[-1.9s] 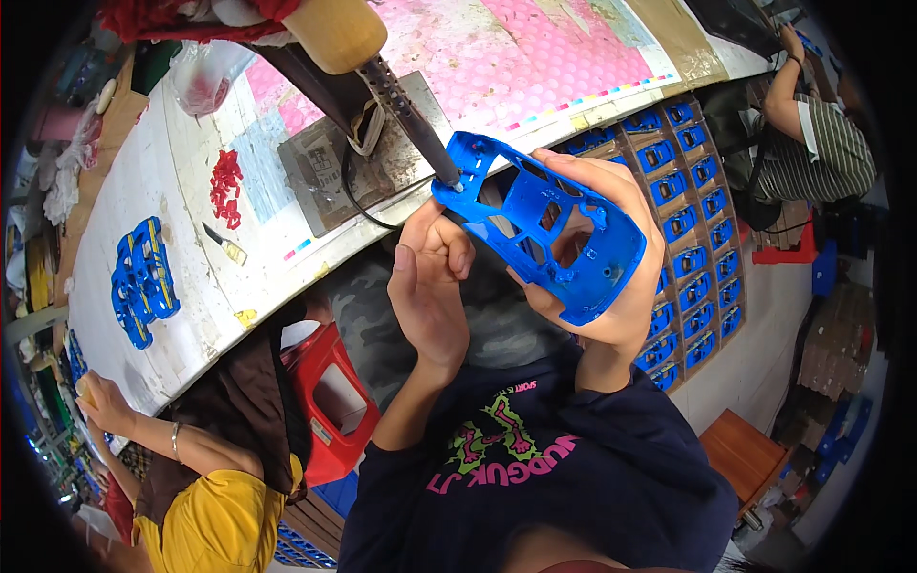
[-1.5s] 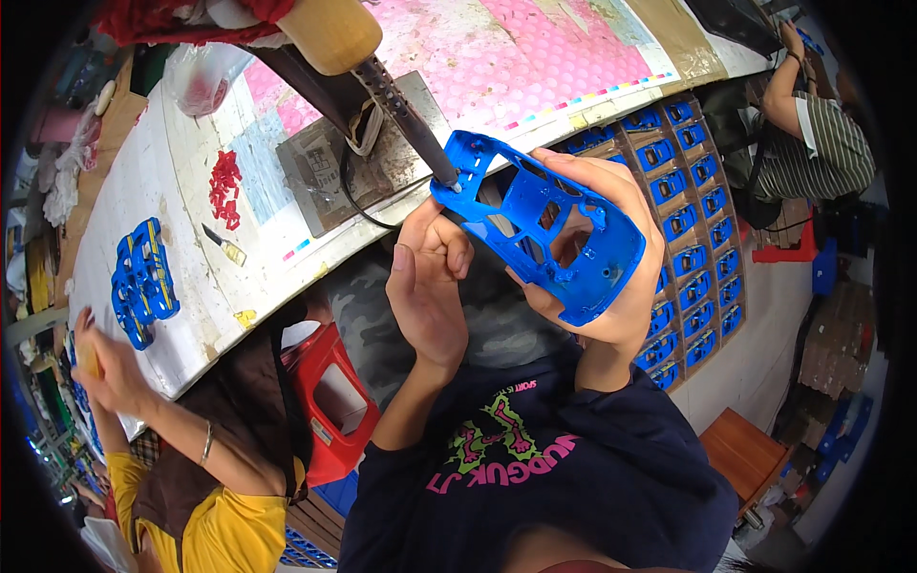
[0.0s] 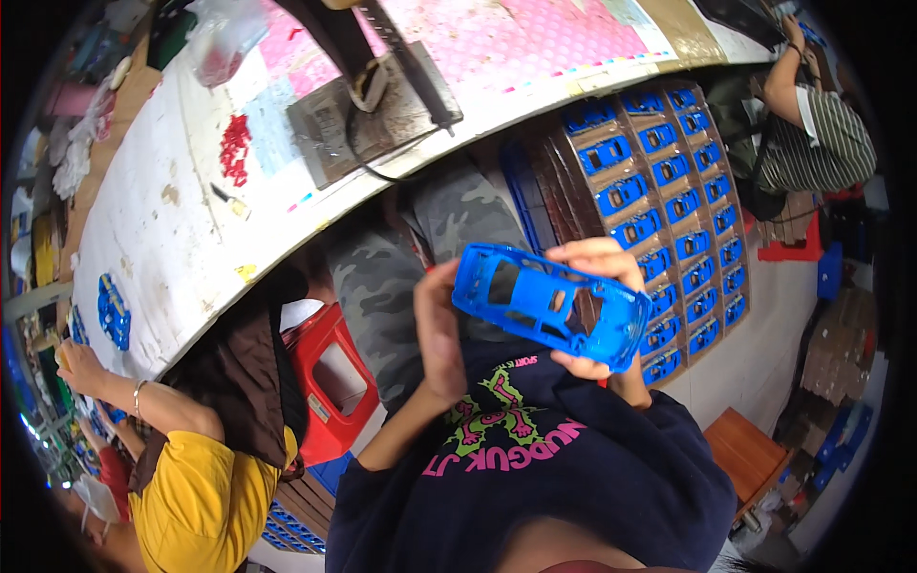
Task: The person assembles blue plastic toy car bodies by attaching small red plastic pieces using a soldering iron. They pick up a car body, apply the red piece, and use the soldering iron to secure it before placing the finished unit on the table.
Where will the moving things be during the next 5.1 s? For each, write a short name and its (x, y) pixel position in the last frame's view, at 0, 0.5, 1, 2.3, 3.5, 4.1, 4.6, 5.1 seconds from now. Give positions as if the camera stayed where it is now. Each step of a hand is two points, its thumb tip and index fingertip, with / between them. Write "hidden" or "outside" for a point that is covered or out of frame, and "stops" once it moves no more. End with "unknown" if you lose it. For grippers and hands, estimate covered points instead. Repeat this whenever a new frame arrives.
blue toy car body: (550, 304) (248, 296) (135, 258) stops
blue toy car body: hidden hidden hidden hidden outside outside outside (734, 204)
small red plastic piece: hidden hidden hidden hidden hidden hidden (173, 125) (191, 329)
left hand: (450, 339)/(455, 264) (209, 311)/(226, 260) (141, 217)/(127, 227) (219, 174)/(202, 180) (202, 132)/(202, 131) (192, 135)/(191, 123) (170, 134)/(171, 119) (200, 367)/(186, 300)
right hand: (551, 354)/(571, 262) (439, 324)/(438, 274) (456, 248)/(476, 205) (453, 245)/(478, 192) (453, 245)/(480, 192) (644, 66)/(650, 54) (662, 2)/(653, 4) (769, 201)/(727, 152)

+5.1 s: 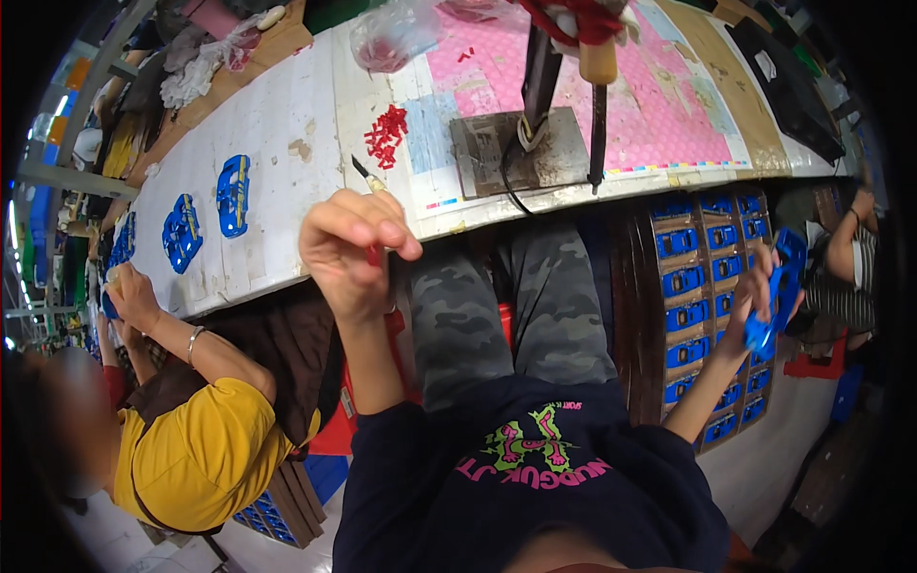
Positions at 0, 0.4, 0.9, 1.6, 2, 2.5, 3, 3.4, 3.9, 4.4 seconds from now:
blue toy car body: (775, 294) (674, 394) (666, 399) (633, 419) (649, 399) (650, 395) (641, 400) stops
small red plastic piece: (374, 255) (621, 417) (614, 422) (614, 420) (613, 419) (614, 420) (610, 424) (608, 428) (597, 436) hidden
left hand: (373, 291)/(373, 229) (601, 433)/(618, 396) (601, 439)/(623, 410) (599, 437)/(641, 388) (603, 430)/(633, 379) (586, 438)/(611, 418) (591, 448)/(614, 427) (589, 460)/(605, 418) (596, 455)/(604, 429) (591, 464)/(614, 425)
right hand: (802, 297)/(777, 253) (691, 427)/(600, 388) (670, 424)/(617, 393) (630, 444)/(571, 407) (659, 433)/(606, 399) (669, 430)/(607, 400) (663, 432)/(600, 404) (658, 434)/(601, 405) stops

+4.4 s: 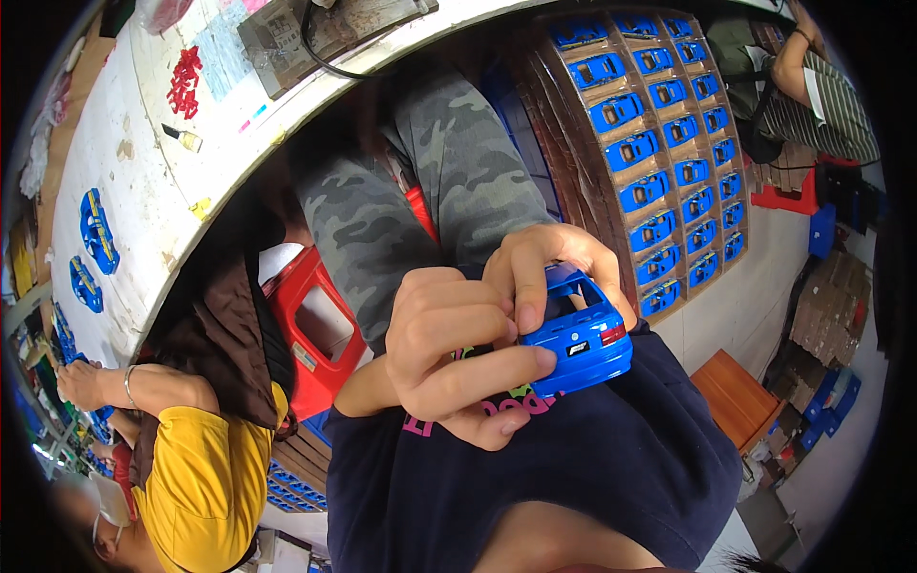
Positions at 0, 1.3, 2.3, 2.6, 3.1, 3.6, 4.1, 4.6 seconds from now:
blue toy car body: (573, 331) (517, 186) (508, 31) (515, 40) (521, 39) stops
left hand: (530, 408)/(546, 352) (459, 168)/(440, 143) (351, 80)/(406, 52) (334, 72)/(408, 39) (328, 71)/(410, 31) (324, 70)/(410, 30) (326, 67)/(411, 30) (329, 64)/(414, 28)
right hand: (633, 329)/(522, 319) (571, 140)/(475, 152) (473, 70)/(512, 4) (473, 79)/outside (480, 65)/outside (482, 58)/outside (486, 57)/outside (486, 54)/outside

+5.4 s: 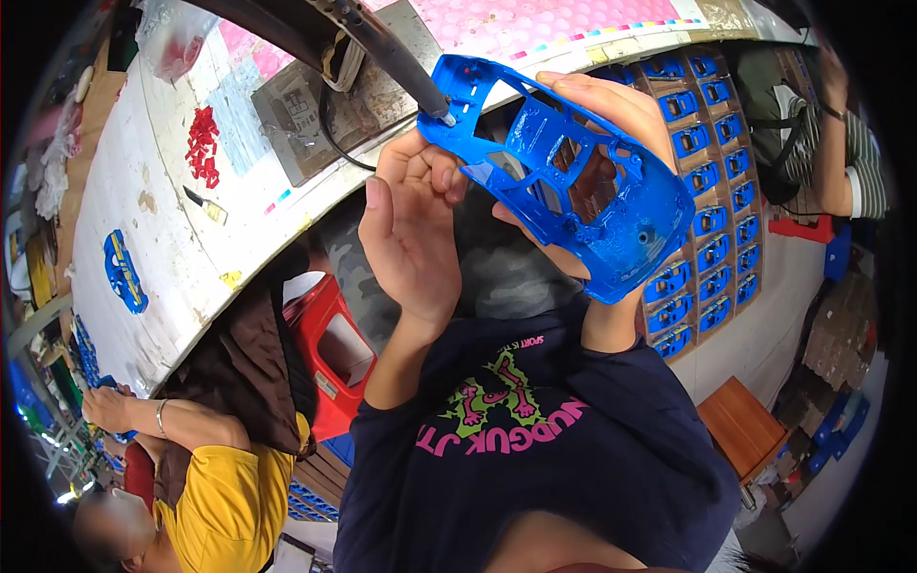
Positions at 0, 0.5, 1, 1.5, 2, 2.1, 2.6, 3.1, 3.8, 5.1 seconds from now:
blue toy car body: (556, 165) (539, 179) (564, 248) (570, 289) (565, 287) (565, 285) (528, 288) (180, 260) (106, 353) (106, 353)
left hand: (350, 181)/(435, 125) (422, 210)/(452, 172) (533, 330)/(516, 280) (557, 340)/(529, 277) (559, 339)/(529, 274) (557, 339)/(529, 274) (517, 334)/(481, 269) (168, 258)/(125, 244) (180, 158)/(179, 154) (317, 390)/(303, 381)
right hand: (519, 183)/(566, 88) (512, 213)/(548, 125) (634, 229)/(563, 202) (612, 244)/(557, 234) (611, 240)/(556, 232) (611, 239)/(555, 231) (584, 248)/(522, 242) (462, 324)/(407, 316) (507, 266)/(486, 255) (330, 389)/(323, 365)

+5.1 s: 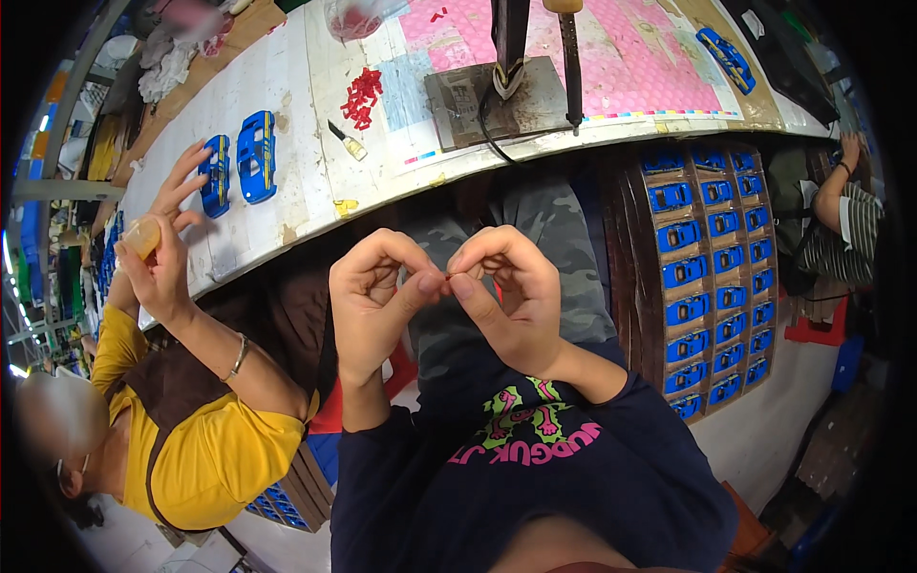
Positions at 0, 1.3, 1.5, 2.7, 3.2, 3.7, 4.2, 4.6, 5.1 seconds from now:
blue toy car body: (725, 59) (725, 59) (725, 59) (725, 59) (725, 59) (725, 59) (721, 55) (678, 51) (693, 172)
small craft knife: (347, 140) (365, 147) (392, 174) (408, 181) (356, 177) (324, 150) stops
small red plastic piece: (446, 279) (341, 170) (362, 164) (377, 165) (312, 175) hidden hidden hidden hidden
left hand: (442, 276)/(428, 268) (339, 169)/(337, 172) (360, 163)/(357, 165) (375, 164)/(372, 162) (306, 175)/(308, 171) (315, 261)/(312, 259) (475, 286)/(463, 275) (514, 276)/(500, 265) (568, 285)/(564, 267)
right hand: (452, 280)/(456, 257) (375, 158)/(384, 149) (401, 183)/(411, 171) (414, 201)/(419, 185) (362, 192)/(365, 174) (520, 283)/(526, 269) (715, 66)/(742, 65) (690, 67)/(710, 36) (693, 203)/(702, 158)

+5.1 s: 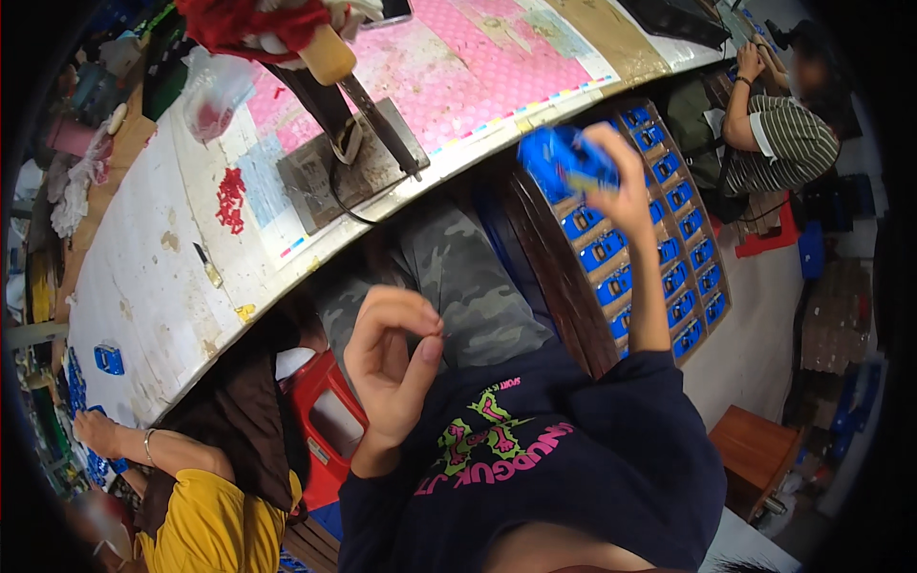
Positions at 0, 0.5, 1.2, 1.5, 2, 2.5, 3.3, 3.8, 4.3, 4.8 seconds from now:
blue toy car body: (567, 162) (511, 340) (515, 349) (515, 348) (508, 359) (537, 361) (477, 282) (468, 205) (476, 180) (487, 183)
small red plastic piece: hidden (471, 348) (466, 342) (467, 346) (496, 357) (518, 365) hidden hidden hidden hidden
left hand: (441, 341)/(430, 325) (469, 356)/(462, 341) (465, 355)/(454, 340) (467, 358)/(459, 335) (467, 376)/(460, 331) (463, 377)/(448, 348) (435, 290)/(416, 274) (426, 249)/(414, 224) (398, 225)/(413, 183) (394, 228)/(411, 180)
right hand: (575, 195)/(577, 141) (540, 375)/(519, 291) (539, 378)/(530, 292) (537, 378)/(528, 291) (539, 391)/(507, 304) (575, 383)/(495, 324) (570, 292)/(494, 255) (483, 230)/(497, 179) (464, 220)/(506, 143) (465, 232)/(518, 134)

